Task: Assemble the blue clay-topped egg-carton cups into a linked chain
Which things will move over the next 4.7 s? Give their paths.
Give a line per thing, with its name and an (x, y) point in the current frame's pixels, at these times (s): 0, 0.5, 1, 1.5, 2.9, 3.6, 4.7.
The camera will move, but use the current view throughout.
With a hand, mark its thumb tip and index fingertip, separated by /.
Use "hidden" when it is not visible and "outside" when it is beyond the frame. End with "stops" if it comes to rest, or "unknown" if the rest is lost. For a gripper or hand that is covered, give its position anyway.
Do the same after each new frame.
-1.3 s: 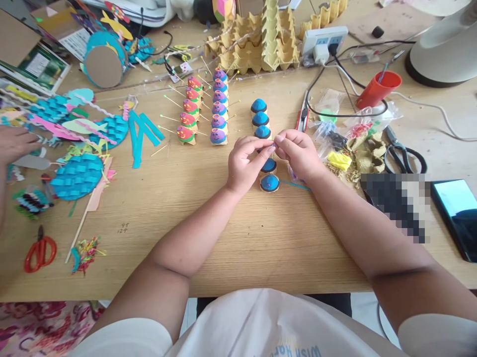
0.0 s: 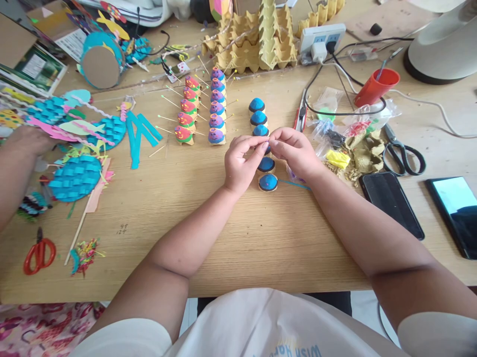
tiny piece of purple clay: (268, 141) (268, 141) (269, 142) (269, 142) (270, 138) (282, 185) (272, 203)
left hand: (267, 142)/(269, 140) (266, 143)/(269, 140) (267, 143)/(270, 142) (267, 143)/(269, 142) (258, 137)/(262, 137) (269, 168)/(271, 164) (269, 205)/(270, 204)
right hand: (268, 141)/(270, 145) (268, 141)/(273, 146) (266, 143)/(272, 145) (265, 142)/(271, 145) (266, 136)/(271, 141) (281, 184)/(286, 187) (270, 208)/(274, 207)

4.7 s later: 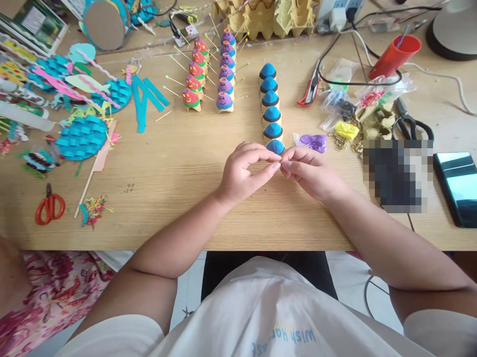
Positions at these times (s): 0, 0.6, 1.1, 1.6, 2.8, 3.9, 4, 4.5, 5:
tiny piece of purple clay: (281, 161) (279, 161) (279, 159) (279, 159) (284, 150) (278, 148) stops
left hand: (278, 163)/(280, 162) (279, 161)/(278, 164) (280, 158)/(275, 160) (279, 161)/(277, 161) (268, 150)/(271, 142) (266, 153)/(275, 140) stops
right hand: (279, 162)/(283, 166) (277, 164)/(281, 167) (286, 163)/(285, 162) (280, 159)/(284, 167) (279, 146)/(288, 154) stops

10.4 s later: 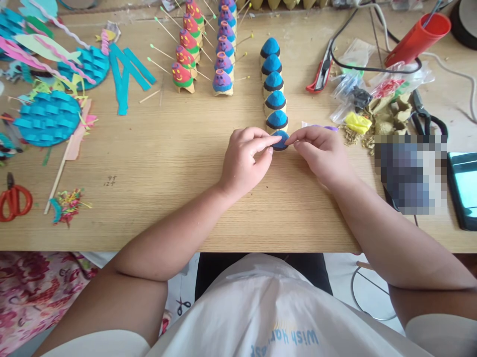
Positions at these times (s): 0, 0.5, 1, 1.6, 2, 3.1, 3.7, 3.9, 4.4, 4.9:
left hand: (267, 146)/(280, 139) (269, 150)/(278, 133) (269, 149)/(279, 134) (274, 146)/(280, 133) (284, 153)/(283, 140) (279, 153)/(276, 149) (279, 151)/(280, 143) (277, 148)/(280, 140) (265, 133)/(269, 125) (254, 104)/(258, 96)
right hand: (292, 145)/(288, 147) (280, 146)/(285, 132) (282, 144)/(282, 133) (359, 85)/(308, 111) (367, 96)/(301, 109) (297, 146)/(289, 154) (297, 143)/(293, 153) (301, 134)/(294, 153) (322, 111)/(317, 126) (325, 57)/(310, 94)

